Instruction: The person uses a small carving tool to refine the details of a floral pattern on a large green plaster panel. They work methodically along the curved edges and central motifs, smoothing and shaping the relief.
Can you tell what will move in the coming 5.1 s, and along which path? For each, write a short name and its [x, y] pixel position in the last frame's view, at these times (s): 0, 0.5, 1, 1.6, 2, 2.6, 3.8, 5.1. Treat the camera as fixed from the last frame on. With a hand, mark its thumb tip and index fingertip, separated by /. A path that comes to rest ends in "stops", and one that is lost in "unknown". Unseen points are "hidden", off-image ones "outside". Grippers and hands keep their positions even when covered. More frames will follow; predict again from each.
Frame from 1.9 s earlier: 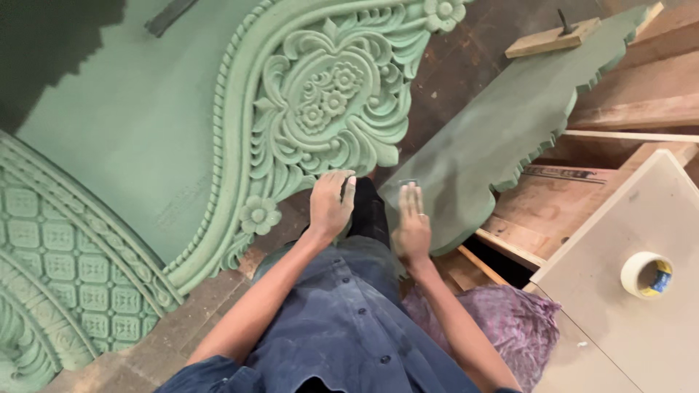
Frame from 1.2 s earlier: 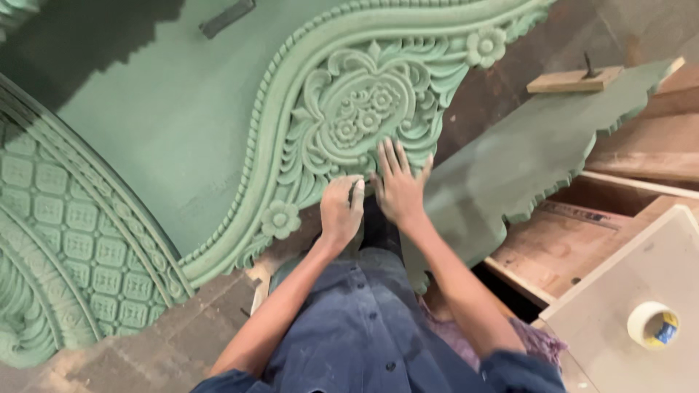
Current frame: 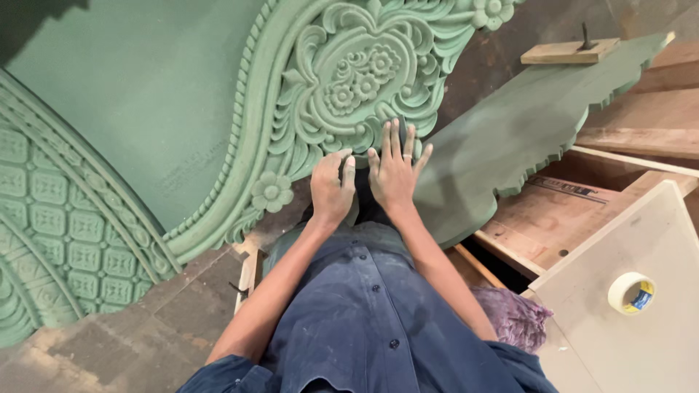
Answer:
small dark gray sandpaper piece: [399, 131] [398, 164] [408, 141] [379, 183] [401, 149] [378, 178] hidden hidden
left hand: [352, 166]/[350, 158] [349, 163]/[348, 154] [339, 163]/[337, 155] [331, 158]/[329, 151] [333, 159]/[331, 154] [338, 161]/[336, 157] [353, 168]/[351, 161] [378, 177]/[377, 173]
right hand: [374, 163]/[392, 136] [382, 189]/[383, 152] [411, 178]/[390, 146] [398, 211]/[364, 174] [403, 190]/[388, 151] [402, 194]/[372, 171] [393, 142]/[398, 134] [424, 159]/[425, 159]

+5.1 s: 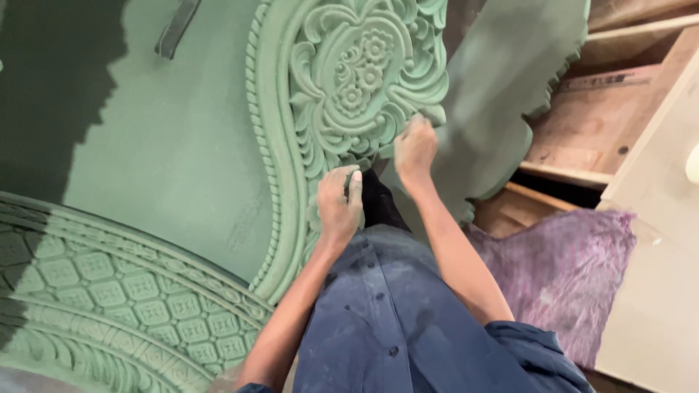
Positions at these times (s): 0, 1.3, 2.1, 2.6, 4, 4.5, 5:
small dark gray sandpaper piece: hidden [401, 104] hidden hidden hidden hidden [444, 81]
left hand: [358, 178]/[356, 174] [339, 168]/[337, 163] [404, 178]/[398, 169] [434, 172]/[423, 171] [430, 136]/[420, 129] [433, 132]/[421, 128] [455, 106]/[435, 105]
right hand: [410, 131]/[411, 131] [393, 109]/[402, 103] [392, 120]/[375, 122] [448, 131]/[429, 139] [436, 123]/[425, 130] [456, 88]/[434, 106] [467, 75]/[450, 99]

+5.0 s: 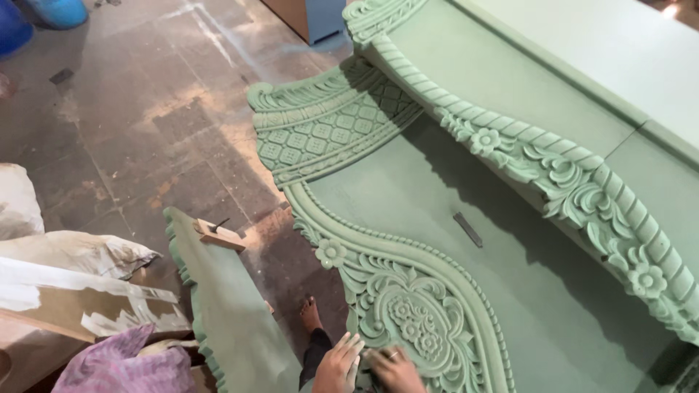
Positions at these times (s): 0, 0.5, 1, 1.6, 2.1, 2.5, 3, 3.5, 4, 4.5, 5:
small dark gray sandpaper piece: [377, 356] [391, 363] [382, 360] [369, 339] [398, 306] [421, 279] [399, 295] [384, 295] [397, 302] [387, 299] [416, 290]
left hand: [356, 358]/[359, 343] [373, 386]/[368, 352] [362, 363]/[353, 340] [368, 346]/[354, 318] [371, 328]/[364, 304] [379, 331]/[381, 309] [382, 327]/[382, 308] [377, 319]/[377, 301] [377, 317]/[376, 301] [378, 313]/[373, 294] [380, 308]/[371, 286]
right hand: [374, 374]/[363, 356] [387, 381]/[374, 359] [380, 380]/[373, 352] [368, 359]/[360, 337] [370, 348]/[363, 324] [420, 298]/[411, 277] [395, 305]/[384, 287] [391, 307]/[384, 290] [392, 310]/[385, 292] [386, 309]/[382, 289] [414, 299]/[404, 288]

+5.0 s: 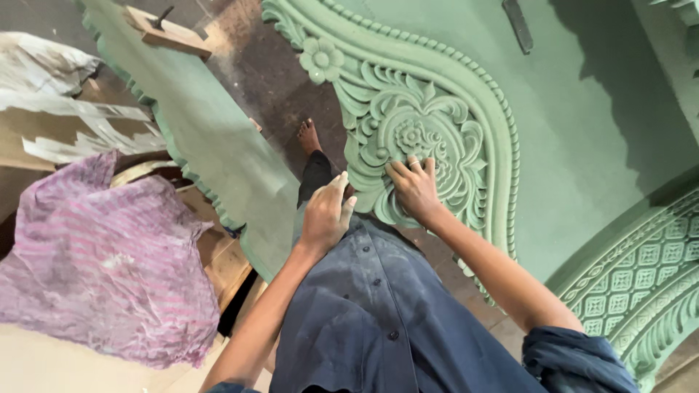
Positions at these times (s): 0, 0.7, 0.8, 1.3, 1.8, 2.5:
small dark gray sandpaper piece: [398, 170] [368, 180] [391, 184] [374, 167] [377, 178] [403, 174]
right hand: [394, 180]/[384, 167] [367, 186]/[369, 177] [373, 189]/[374, 177] [368, 169]/[375, 166] [373, 178]/[377, 176] [408, 189]/[397, 173]

